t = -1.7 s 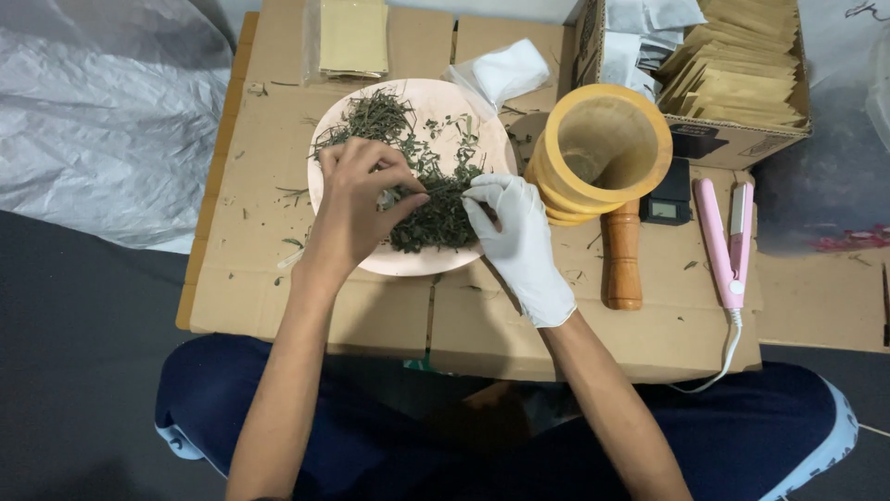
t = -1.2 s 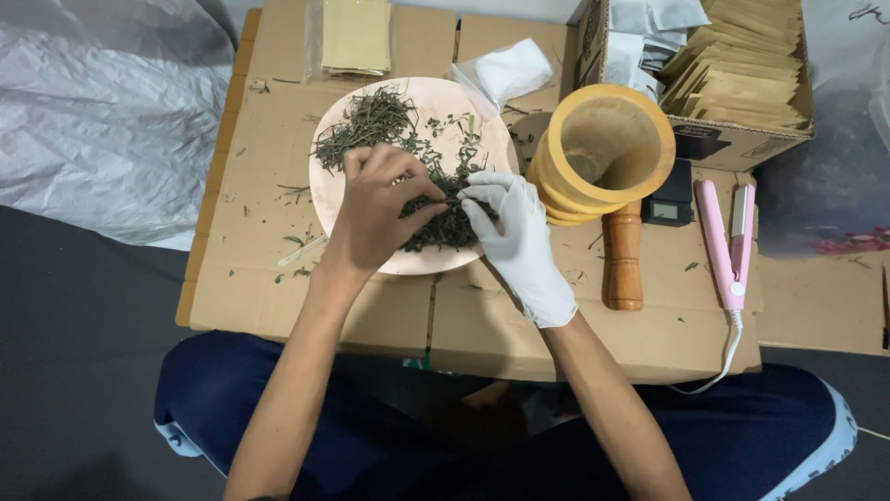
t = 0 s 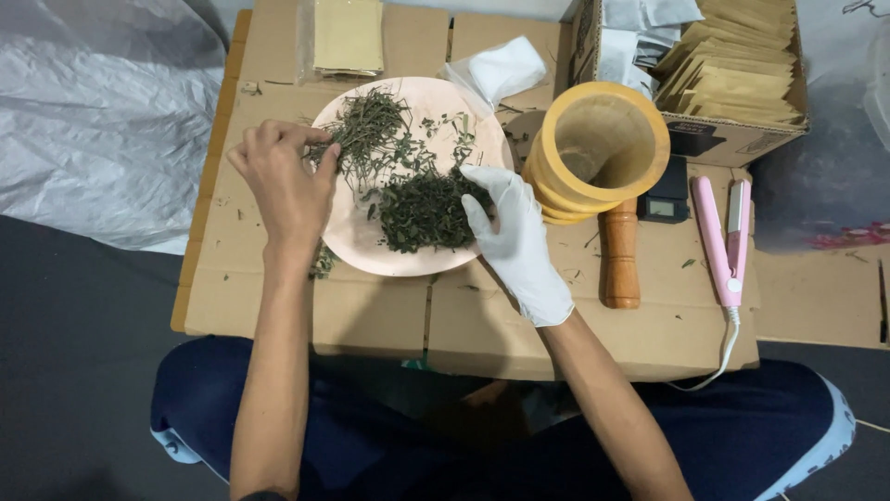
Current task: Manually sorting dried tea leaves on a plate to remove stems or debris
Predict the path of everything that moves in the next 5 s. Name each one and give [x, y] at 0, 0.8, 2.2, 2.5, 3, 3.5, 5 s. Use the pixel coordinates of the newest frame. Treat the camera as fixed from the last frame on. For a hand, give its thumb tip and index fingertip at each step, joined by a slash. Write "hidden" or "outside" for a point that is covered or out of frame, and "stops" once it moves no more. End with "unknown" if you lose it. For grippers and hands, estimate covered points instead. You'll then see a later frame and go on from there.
pile of dark dried tea leaves: [424, 212] [424, 212] [424, 212] [424, 212] [440, 210] [432, 216] [446, 210]
left hand: [336, 151]/[330, 144] [434, 163]/[427, 174] [450, 215]/[444, 206] [443, 209]/[439, 193] [455, 214]/[450, 184] [437, 203]/[432, 194] [454, 245]/[447, 196]
right hand: [461, 197]/[466, 170] [462, 201]/[465, 171] [459, 209]/[462, 198] [467, 200]/[470, 192] [455, 206]/[457, 193] [455, 205]/[459, 177] [490, 186]/[486, 155]

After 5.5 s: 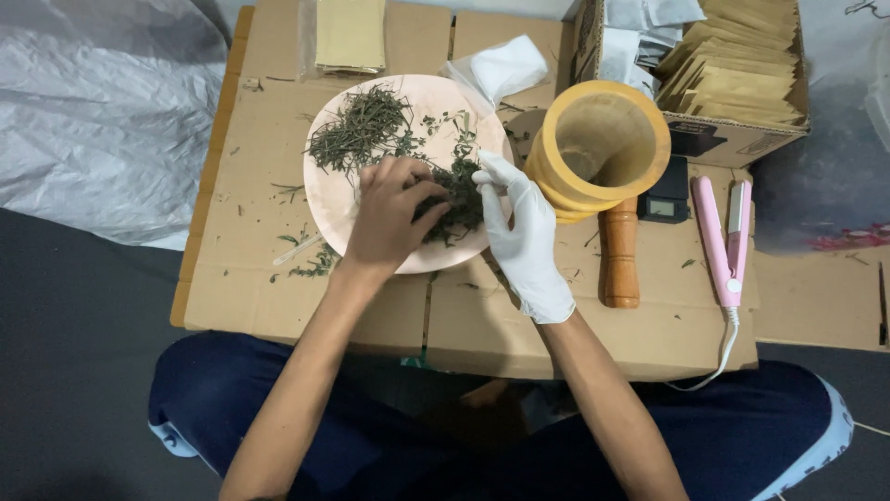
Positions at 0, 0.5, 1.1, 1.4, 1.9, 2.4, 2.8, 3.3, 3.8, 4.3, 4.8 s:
pile of dark dried tea leaves: [449, 207] [438, 209] [434, 210] stops
left hand: [451, 210]/[442, 197] [438, 195]/[435, 186] [430, 189]/[429, 184] [424, 185]/[425, 180] [424, 193]/[424, 176] [446, 199]/[440, 192] [448, 202]/[442, 195] [437, 193]/[432, 190] [400, 169]/[401, 170] [337, 136]/[336, 131] [455, 201]/[449, 193]
right hand: [486, 186]/[485, 153] [446, 204]/[454, 159] [448, 204]/[452, 182] [451, 200]/[456, 181] [450, 200]/[450, 181] [451, 206]/[449, 184] [450, 210]/[446, 189] [451, 203]/[451, 183] [451, 207]/[447, 187] [447, 208]/[444, 185] [450, 210]/[444, 194]

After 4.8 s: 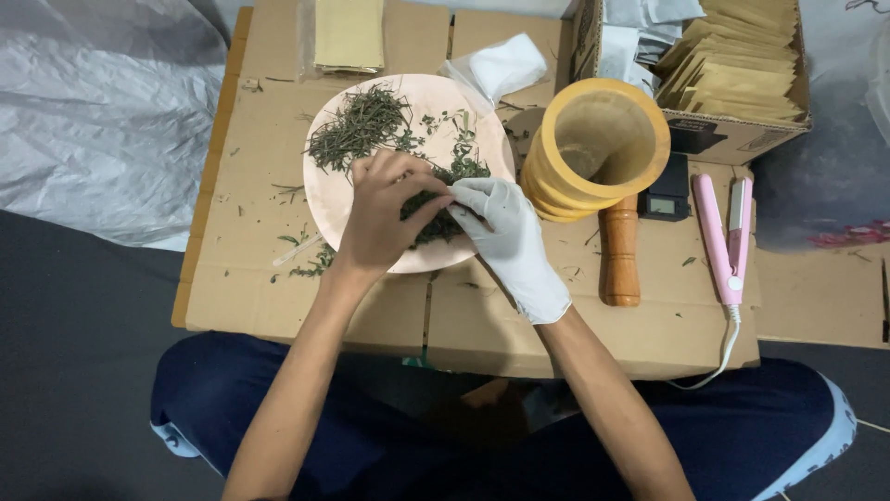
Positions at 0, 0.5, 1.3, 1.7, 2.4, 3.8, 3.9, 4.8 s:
left hand: [454, 201]/[448, 192] [415, 164]/[414, 162] [365, 139]/[363, 130] [443, 215]/[436, 204] [414, 195]/[410, 189] [436, 198]/[429, 187] [439, 202]/[434, 188] [450, 197]/[443, 193]
right hand: [449, 210]/[443, 194] [447, 207]/[446, 189] [445, 207]/[446, 187] [447, 204]/[451, 186] [450, 201]/[453, 183] [443, 208]/[451, 176] [443, 209]/[452, 173] [446, 207]/[446, 187]

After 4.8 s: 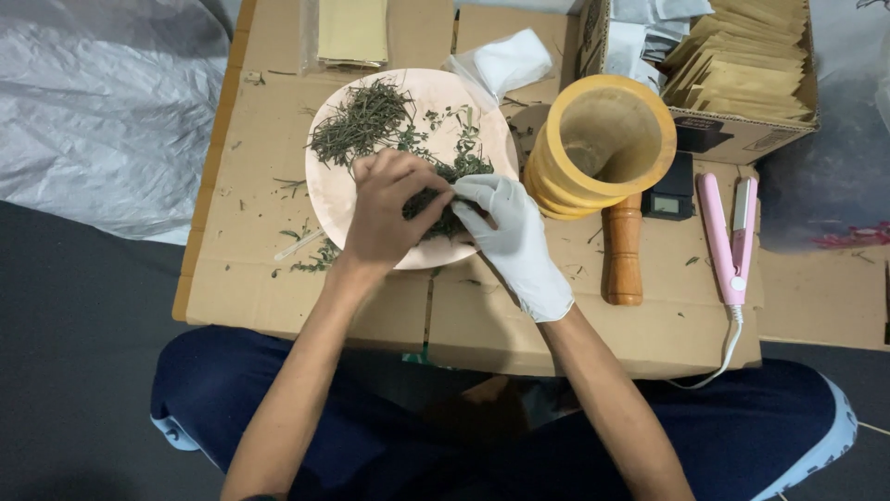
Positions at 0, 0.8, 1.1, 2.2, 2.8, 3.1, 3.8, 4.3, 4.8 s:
left hand: [454, 195]/[447, 191] [450, 188]/[446, 185] [430, 170]/[429, 170] [364, 141]/[365, 131] [434, 193]/[430, 189] [459, 215]/[448, 197] [456, 213]/[445, 205] [415, 183]/[414, 184] [450, 214]/[443, 205]

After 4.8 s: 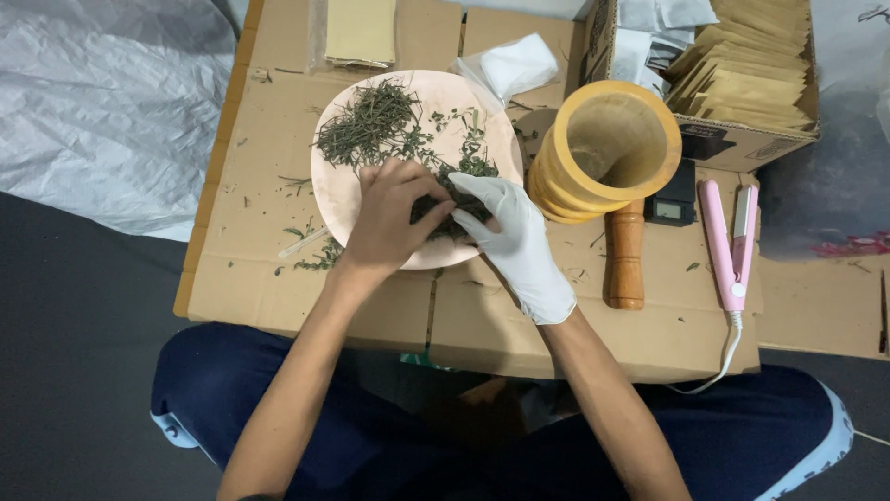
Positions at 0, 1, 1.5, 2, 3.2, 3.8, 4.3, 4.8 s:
left hand: [454, 213]/[447, 204] [451, 196]/[445, 196] [449, 197]/[444, 181] [442, 191]/[436, 187] [329, 139]/[334, 132] [452, 204]/[453, 186] [460, 207]/[456, 193] [451, 198]/[450, 188]
right hand: [447, 215]/[454, 179] [452, 211]/[460, 187] [456, 209]/[458, 196] [455, 209]/[458, 198] [454, 208]/[451, 190] [461, 206]/[448, 202] [467, 211]/[457, 161] [467, 206]/[465, 161]

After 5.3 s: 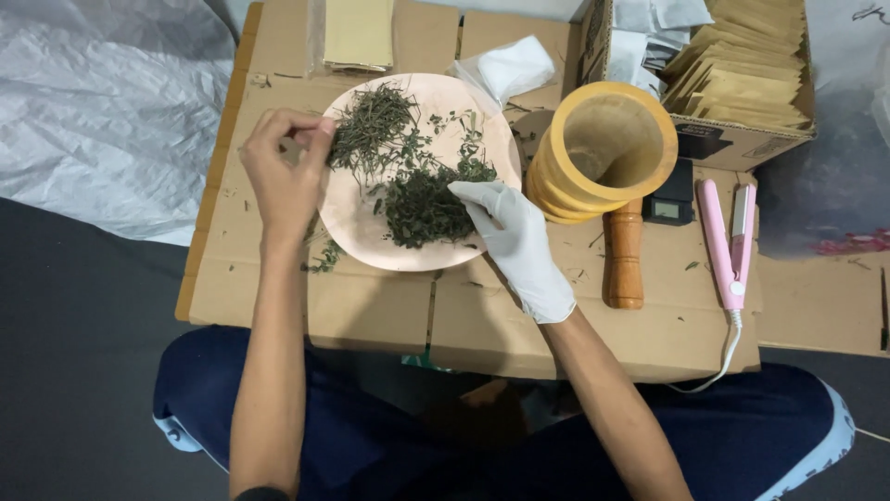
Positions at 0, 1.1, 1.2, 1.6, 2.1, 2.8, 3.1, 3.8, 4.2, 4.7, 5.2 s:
pile of dark dried tea leaves: [427, 209] [452, 200] [453, 199] [441, 206] [441, 206] [441, 206] [441, 206] [441, 206] [458, 197] [462, 200] [451, 205]
left hand: [333, 125]/[328, 127] [446, 208]/[441, 199] [447, 205]/[442, 195] [451, 200]/[443, 193] [444, 200]/[434, 194] [450, 197]/[444, 194] [434, 185]/[430, 184] [340, 135]/[334, 128] [471, 216]/[460, 186] [461, 197]/[453, 196] [453, 185]/[444, 186]
right hand: [464, 202]/[450, 180] [489, 183]/[469, 161] [490, 184]/[470, 162] [455, 199]/[452, 182] [467, 193]/[462, 183] [459, 197]/[459, 189] [460, 192]/[459, 183] [460, 195]/[456, 165] [501, 199]/[502, 128] [494, 209]/[498, 129] [467, 193]/[461, 175]

